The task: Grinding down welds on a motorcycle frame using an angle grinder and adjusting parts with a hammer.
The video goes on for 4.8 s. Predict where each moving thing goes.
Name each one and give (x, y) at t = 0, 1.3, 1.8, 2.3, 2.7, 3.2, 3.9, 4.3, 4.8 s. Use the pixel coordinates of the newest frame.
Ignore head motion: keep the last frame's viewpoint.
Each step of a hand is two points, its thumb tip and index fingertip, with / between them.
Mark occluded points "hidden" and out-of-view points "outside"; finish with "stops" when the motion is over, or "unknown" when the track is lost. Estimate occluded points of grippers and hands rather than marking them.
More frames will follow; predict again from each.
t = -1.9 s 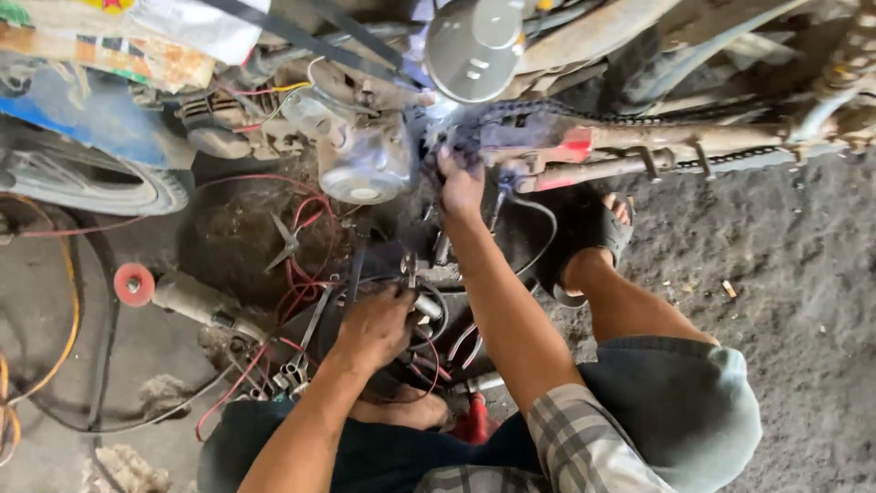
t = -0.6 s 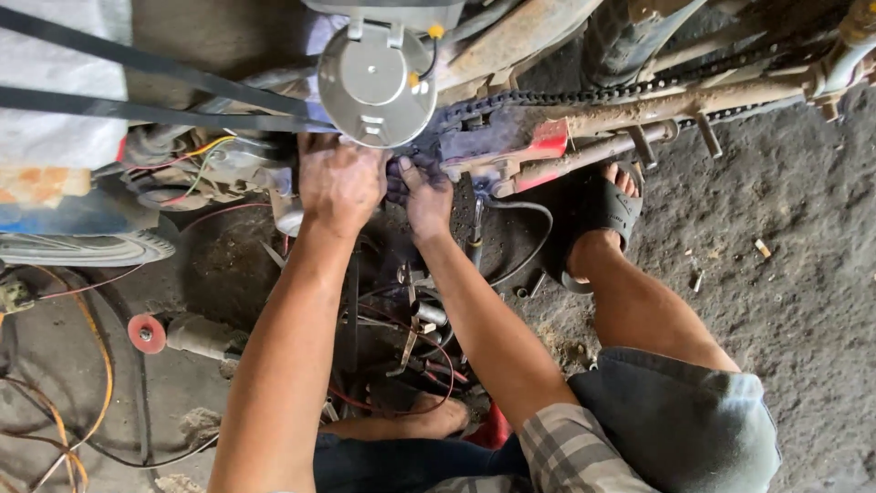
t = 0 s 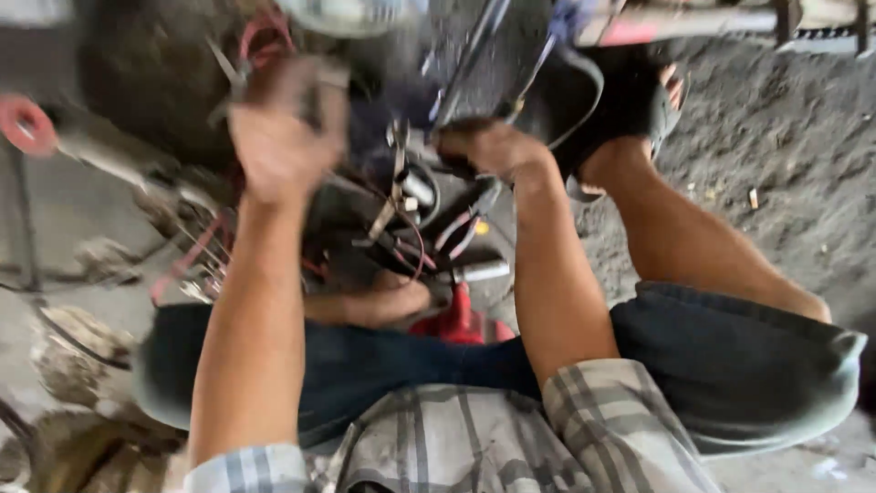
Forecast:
black-handled claw hammer: (312, 116) (261, 241) (313, 220) (309, 114) (334, 93) (337, 163) (343, 121) (345, 124) (386, 190)
dark cylindrical metal socket: (452, 145) (461, 73) outside outside outside (440, 11) outside outside outside
left hand: (333, 88)/(330, 104) (251, 258)/(256, 226) (371, 241)/(353, 185) (386, 139)/(368, 125) (391, 112)/(358, 76) (393, 185)/(379, 149) (433, 148)/(394, 114) (418, 128)/(394, 116) (447, 161)/(405, 127)
right hand: (439, 143)/(435, 135) (483, 104)/(444, 104) outside outside outside (449, 5)/(452, 20) outside outside outside

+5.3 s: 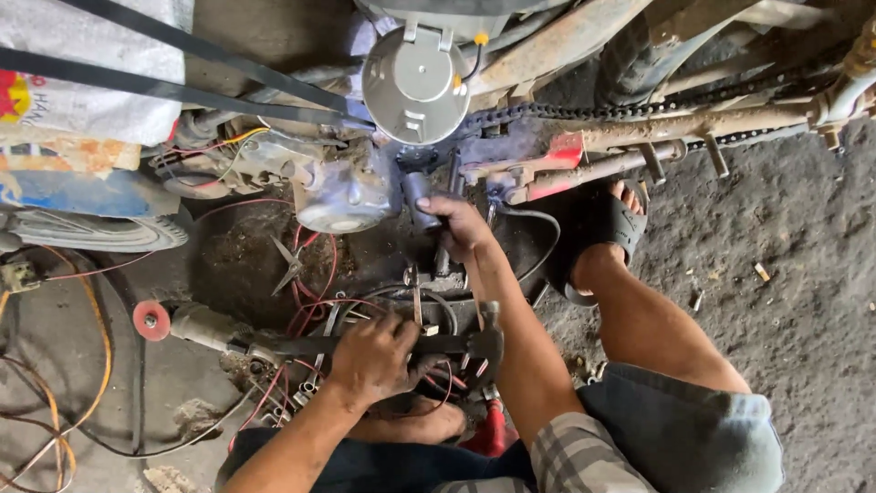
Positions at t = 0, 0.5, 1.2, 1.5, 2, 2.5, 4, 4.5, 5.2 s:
black-handled claw hammer: (383, 345) (345, 308) (351, 303) (363, 323) (366, 296) (366, 343) (344, 329) (352, 313) (362, 314)
dark cylindrical metal socket: (419, 200) (416, 188) (415, 187) (422, 186) (421, 183) (415, 193) (411, 201) (419, 188) (413, 193)
left hand: (435, 360)/(410, 333) (382, 318)/(364, 306) (385, 317)/(362, 294) (403, 334)/(375, 316) (413, 308)/(385, 291) (412, 348)/(385, 326) (375, 344)/(358, 314) (400, 327)/(373, 305) (392, 325)/(391, 298)
right hand: (417, 205)/(420, 203) (414, 184)/(418, 191) (408, 188)/(415, 195) (417, 184)/(421, 191) (418, 179)/(423, 187) (411, 192)/(414, 195) (407, 192)/(409, 203) (417, 182)/(421, 188) (406, 200)/(413, 197)

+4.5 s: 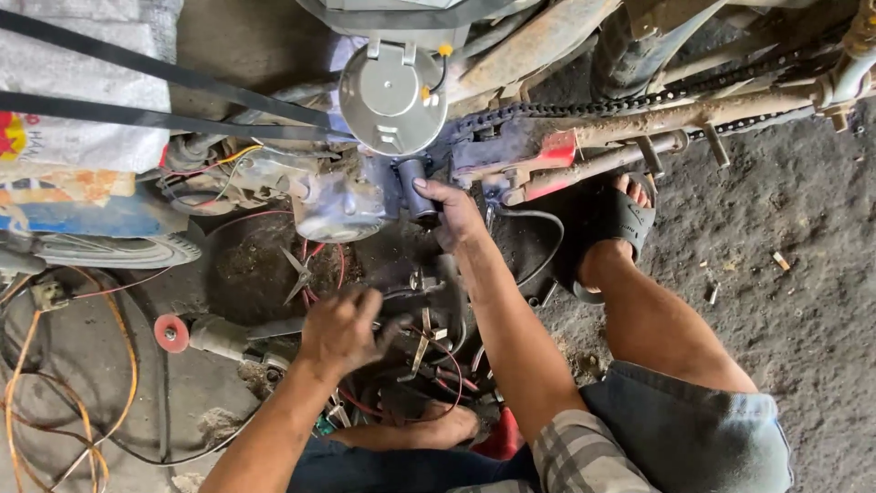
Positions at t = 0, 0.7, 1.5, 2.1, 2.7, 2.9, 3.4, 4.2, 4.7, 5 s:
black-handled claw hammer: (356, 316) (365, 317) (324, 281) (352, 325) (368, 300) (355, 293) (360, 324) (345, 282) (368, 316) (377, 339)
left hand: (404, 329)/(377, 308) (395, 327)/(393, 300) (372, 282)/(346, 261) (395, 333)/(369, 314) (394, 309)/(389, 293) (374, 295)/(367, 285) (405, 330)/(375, 311) (397, 290)/(363, 273) (390, 314)/(381, 291) (410, 357)/(396, 323)
right hand: (413, 183)/(418, 188) (404, 202)/(411, 198) (406, 185)/(411, 188) (411, 196)/(417, 196) (412, 186)/(420, 184) (414, 187)/(422, 187) (420, 187)/(424, 184) (415, 185)/(423, 183) (409, 182)/(422, 181) (408, 195)/(413, 193)

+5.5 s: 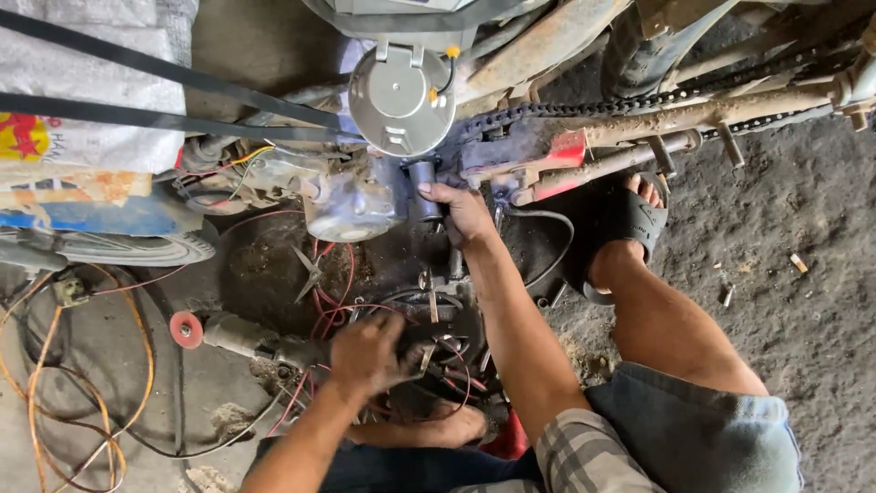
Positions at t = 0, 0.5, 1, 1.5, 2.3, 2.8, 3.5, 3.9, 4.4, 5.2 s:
black-handled claw hammer: (381, 349) (358, 301) (370, 325) (360, 282) (367, 333) (349, 287) (367, 316) (357, 283) (374, 339) (347, 292)
dark cylindrical metal socket: (426, 192) (420, 187) (430, 200) (433, 186) (421, 188) (419, 191) (427, 190) (423, 187) (418, 210) (418, 192)
left hand: (424, 345)/(397, 328) (376, 301)/(374, 290) (405, 341)/(384, 317) (399, 287)/(381, 286) (408, 335)/(382, 318) (378, 302)/(367, 287) (405, 325)/(377, 304) (394, 285)/(372, 272) (407, 349)/(391, 323) (366, 292)/(349, 283)
right hand: (419, 187)/(421, 185) (416, 185)/(423, 177) (422, 199)/(428, 191) (434, 176)/(433, 181) (413, 178)/(422, 181) (414, 179)/(422, 182) (421, 184)/(429, 187) (424, 180)/(429, 183) (406, 211)/(417, 202) (405, 184)/(418, 182)

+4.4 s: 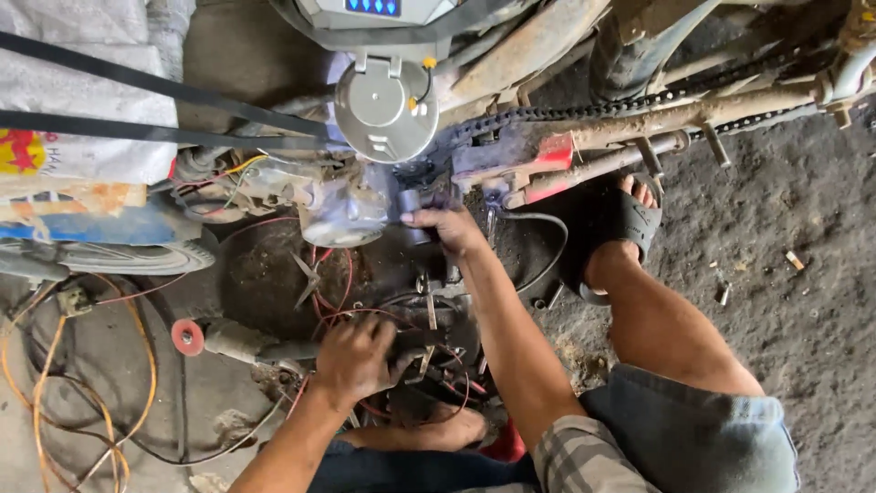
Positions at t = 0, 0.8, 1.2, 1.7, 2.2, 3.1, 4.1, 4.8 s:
black-handled claw hammer: (372, 345) (345, 298) (367, 337) (358, 299) (365, 332) (391, 324) (332, 294) (365, 337)
dark cylindrical metal socket: (413, 216) (412, 199) (416, 206) (418, 190) (419, 203) (420, 195) (411, 201) (417, 193)
left hand: (405, 354)/(389, 329) (364, 298)/(347, 289) (401, 354)/(382, 326) (391, 319)/(374, 306) (407, 334)/(382, 311) (415, 320)/(398, 311) (376, 295)/(354, 268) (405, 341)/(376, 326)
right hand: (401, 217)/(412, 209) (399, 191)/(413, 189) (402, 204)/(415, 197) (411, 187)/(423, 183) (404, 199)/(418, 196) (417, 185)/(427, 184) (406, 188)/(420, 188) (409, 183)/(419, 188)

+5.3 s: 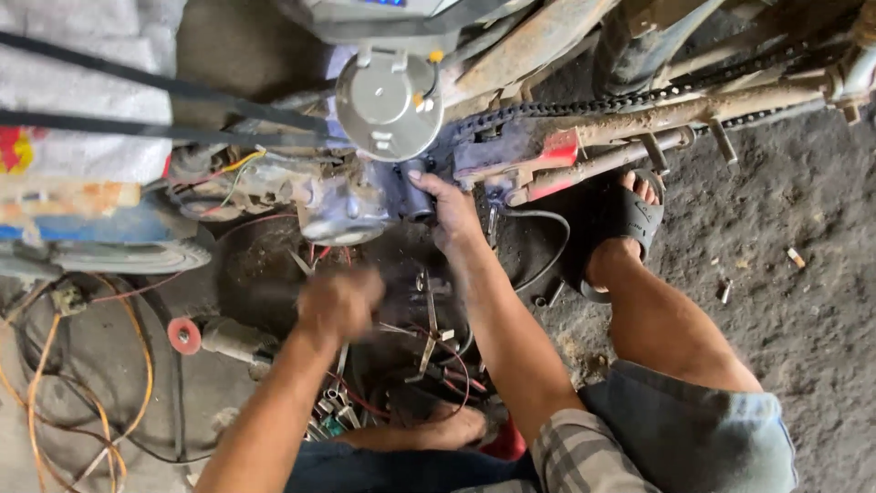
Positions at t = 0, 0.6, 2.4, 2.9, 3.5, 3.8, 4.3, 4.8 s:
black-handled claw hammer: (353, 296) (361, 336) (358, 286) (361, 334) (322, 279) (334, 290) (366, 345) (381, 320)
dark cylindrical metal socket: (415, 189) (416, 195) (418, 193) (418, 207) (417, 188) (411, 195) stops
left hand: (398, 313)/(372, 293) (405, 339)/(372, 325) (396, 296)/(373, 272) (405, 340)/(375, 320) (373, 285)/(340, 274) (377, 297)/(347, 270) (407, 353)/(378, 335) (397, 316)/(382, 296)
right hand: (406, 180)/(418, 183) (405, 187)/(415, 185) (418, 180)/(429, 174) (402, 200)/(415, 198) (411, 176)/(417, 182) (403, 186)/(410, 185) (408, 179)/(412, 177) (409, 179)/(416, 177)

